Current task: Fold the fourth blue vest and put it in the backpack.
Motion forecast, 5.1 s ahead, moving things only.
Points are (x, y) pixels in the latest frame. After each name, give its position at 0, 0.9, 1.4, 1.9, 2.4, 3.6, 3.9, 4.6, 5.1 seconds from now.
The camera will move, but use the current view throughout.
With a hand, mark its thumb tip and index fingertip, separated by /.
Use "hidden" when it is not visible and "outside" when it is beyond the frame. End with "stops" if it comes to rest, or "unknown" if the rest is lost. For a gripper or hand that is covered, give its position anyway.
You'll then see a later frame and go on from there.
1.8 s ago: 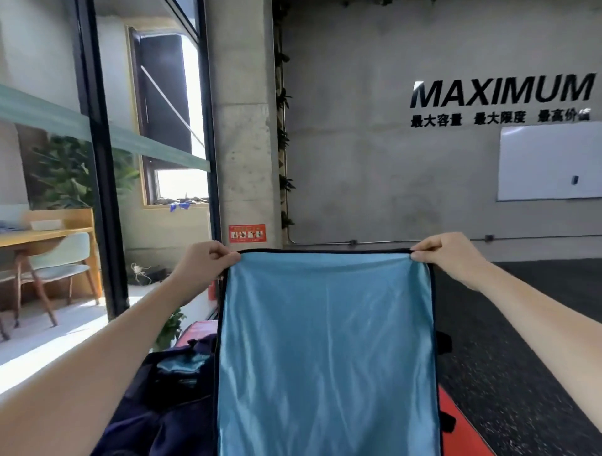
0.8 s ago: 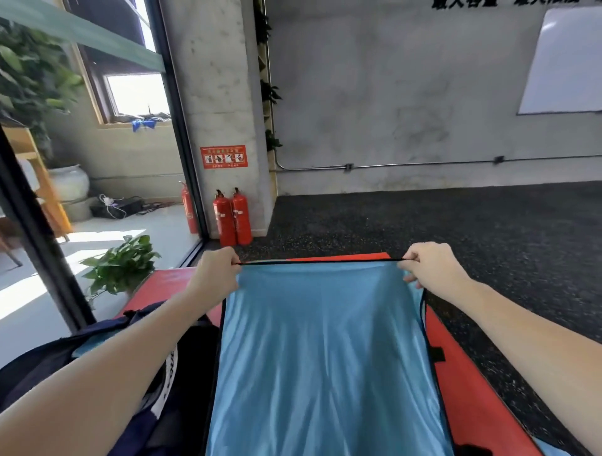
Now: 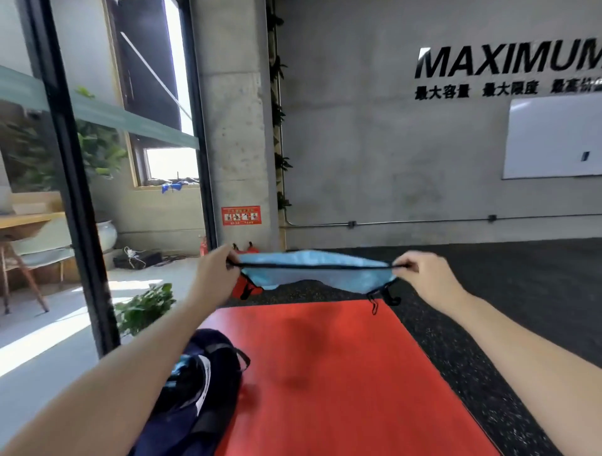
light blue vest with black trim: (315, 270) outside (339, 424) (347, 452) (347, 452) (337, 438) (347, 448) outside outside
left hand: (230, 273)/(237, 268) (251, 388)/(257, 385) (282, 404)/(289, 386) (309, 452)/(296, 416) (308, 423)/(295, 406) (270, 364)/(268, 352) (268, 381)/(273, 370) (387, 380)/(385, 372) (372, 388)/(367, 370)
right hand: (395, 275)/(393, 272) (432, 381)/(426, 381) (380, 392)/(383, 382) (385, 452)/(391, 415) (333, 403)/(345, 400) (305, 358)/(298, 352) (306, 378)/(302, 365) (399, 376)/(397, 374) (411, 377)/(414, 373)

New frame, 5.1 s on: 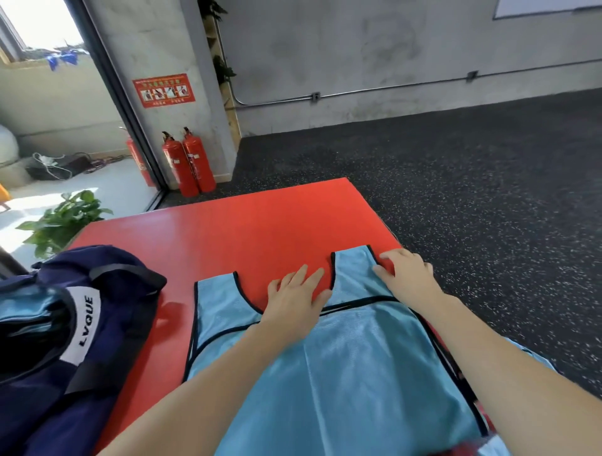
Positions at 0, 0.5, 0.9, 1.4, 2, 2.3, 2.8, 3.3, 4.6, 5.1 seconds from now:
light blue vest with black trim: (334, 367) (319, 378) (318, 380) (308, 346) (303, 354) (299, 358) (302, 341) (298, 338) (287, 342) (292, 342)
left hand: (326, 289)/(320, 266) (217, 352)/(217, 324) (210, 345)/(213, 338) (199, 284)/(199, 281) (206, 297)/(208, 301) (202, 289)/(203, 290) (209, 279)/(205, 274) (200, 274)/(200, 274) (212, 396)/(204, 376) (233, 409)/(215, 370)
right hand: (375, 266)/(380, 259) (375, 308)/(368, 293) (379, 304)/(382, 307) (363, 257)/(362, 251) (371, 277)/(372, 279) (374, 275)/(377, 280) (366, 264)/(371, 265) (369, 258)/(372, 261) (395, 382)/(394, 344) (450, 392)/(443, 373)

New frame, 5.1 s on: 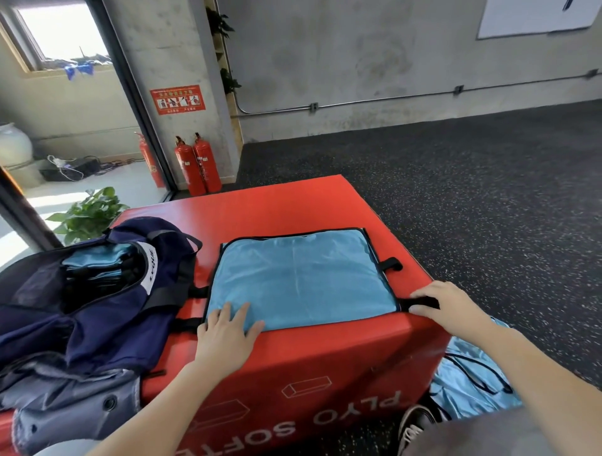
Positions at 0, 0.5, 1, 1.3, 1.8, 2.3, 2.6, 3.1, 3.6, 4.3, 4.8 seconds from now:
light blue vest with black trim: (301, 280) (299, 279) (315, 253) (319, 245) (304, 254) (270, 276) (271, 282) (274, 297) (280, 329) (273, 297) (270, 301)
left hand: (261, 320)/(246, 300) (255, 330)/(235, 321) (259, 272)/(244, 263) (262, 246)/(252, 242) (247, 301)/(243, 282) (208, 335)/(213, 325) (222, 360)/(220, 334) (219, 381)/(222, 367) (210, 339)/(206, 346) (209, 273)/(209, 271) (219, 278)/(207, 267)
right hand: (411, 311)/(406, 300) (365, 313)/(369, 308) (356, 303)/(356, 288) (344, 297)/(351, 293) (291, 311)/(296, 311) (273, 321)/(276, 316) (322, 348)/(325, 325) (345, 349)/(341, 346) (348, 311)/(344, 316) (300, 245)/(298, 247) (271, 252)/(276, 249)

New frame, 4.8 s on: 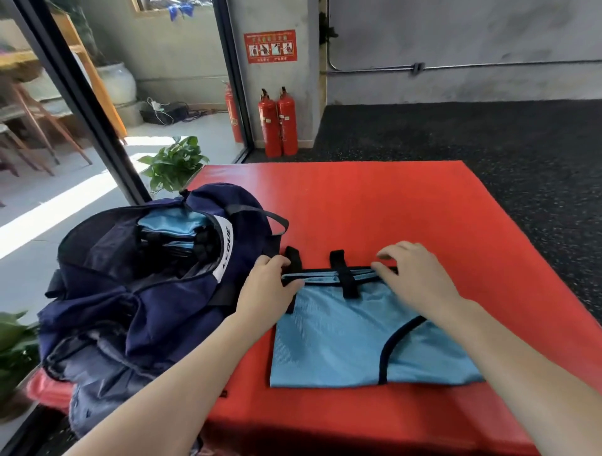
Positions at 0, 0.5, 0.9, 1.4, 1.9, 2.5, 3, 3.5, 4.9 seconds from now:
light blue vest with black trim: (362, 329) (362, 329) (364, 327) (377, 330) (379, 337) (390, 341) (383, 351) (395, 371) (390, 335)
left hand: (300, 279)/(287, 260) (313, 271)/(293, 239) (306, 262)/(305, 267) (318, 262)/(314, 263) (419, 286)/(414, 261) (384, 355)/(388, 329) (336, 444)/(341, 405) (336, 426)/(334, 409) (330, 332)/(340, 332)
right hand: (373, 263)/(378, 258) (333, 269)/(343, 234) (374, 270)/(368, 267) (408, 281)/(409, 282) (437, 359)/(450, 354) (448, 394)/(447, 374) outside/(428, 406) (459, 439)/(468, 448) (411, 290)/(409, 290)

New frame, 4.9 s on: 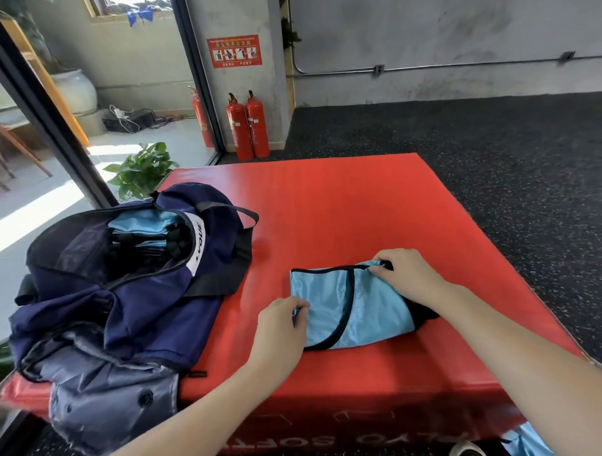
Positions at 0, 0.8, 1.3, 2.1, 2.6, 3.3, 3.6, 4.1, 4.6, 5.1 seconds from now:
light blue vest with black trim: (353, 306) (353, 300) (358, 282) (359, 282) (365, 321) (359, 310) (357, 312) (355, 303) (356, 306) (346, 311)
left hand: (300, 309)/(309, 308) (310, 296)/(315, 296) (318, 312)/(326, 312) (336, 309)/(329, 312) (345, 306)/(335, 319) (330, 284)/(324, 294) (328, 292)/(334, 286) (340, 296)/(322, 315) (359, 317)/(350, 311) (326, 297)/(336, 290)
right hand: (370, 266)/(369, 267) (365, 300)/(387, 314) (348, 336)/(351, 322) (360, 339)/(371, 315) (390, 314)/(399, 316) (374, 282)/(383, 289) (371, 284)/(383, 289) (382, 279)/(395, 280) (362, 312)/(370, 304) (353, 313)/(345, 300)

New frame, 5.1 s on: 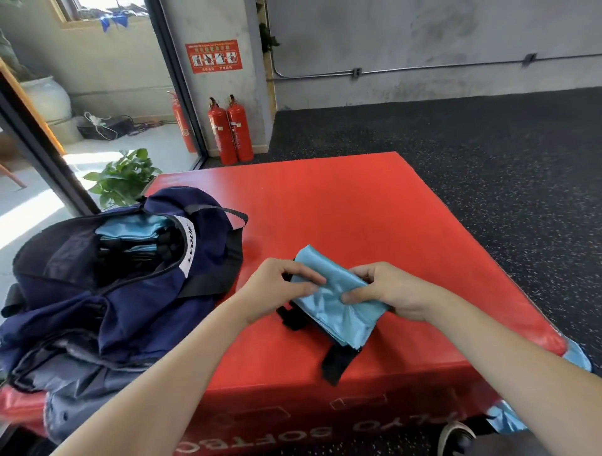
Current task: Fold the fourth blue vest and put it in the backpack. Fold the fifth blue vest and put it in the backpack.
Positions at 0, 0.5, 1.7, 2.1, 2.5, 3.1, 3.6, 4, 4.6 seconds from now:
light blue vest with black trim: (337, 301) (261, 287) (102, 235) (137, 224) (146, 223) (142, 213) hidden hidden hidden
navy blue backpack: (115, 291) (115, 291) (115, 291) (115, 291) (115, 291) (111, 276) outside (21, 280) outside
left hand: (317, 289)/(326, 282) (237, 285)/(244, 268) (88, 242)/(68, 231) (113, 232)/(111, 214) (120, 228)/(128, 216) (116, 206)/(120, 204) (17, 135)/(13, 126) (57, 205)/(49, 192) (91, 211)/(93, 188)
right hand: (344, 303)/(335, 291) (290, 298)/(289, 275) (130, 226)/(137, 221) (150, 228)/(161, 220) (149, 226)/(170, 216) (132, 219)/(162, 191) (64, 138)/(107, 111) (77, 208)/(115, 179) (140, 211)/(148, 190)

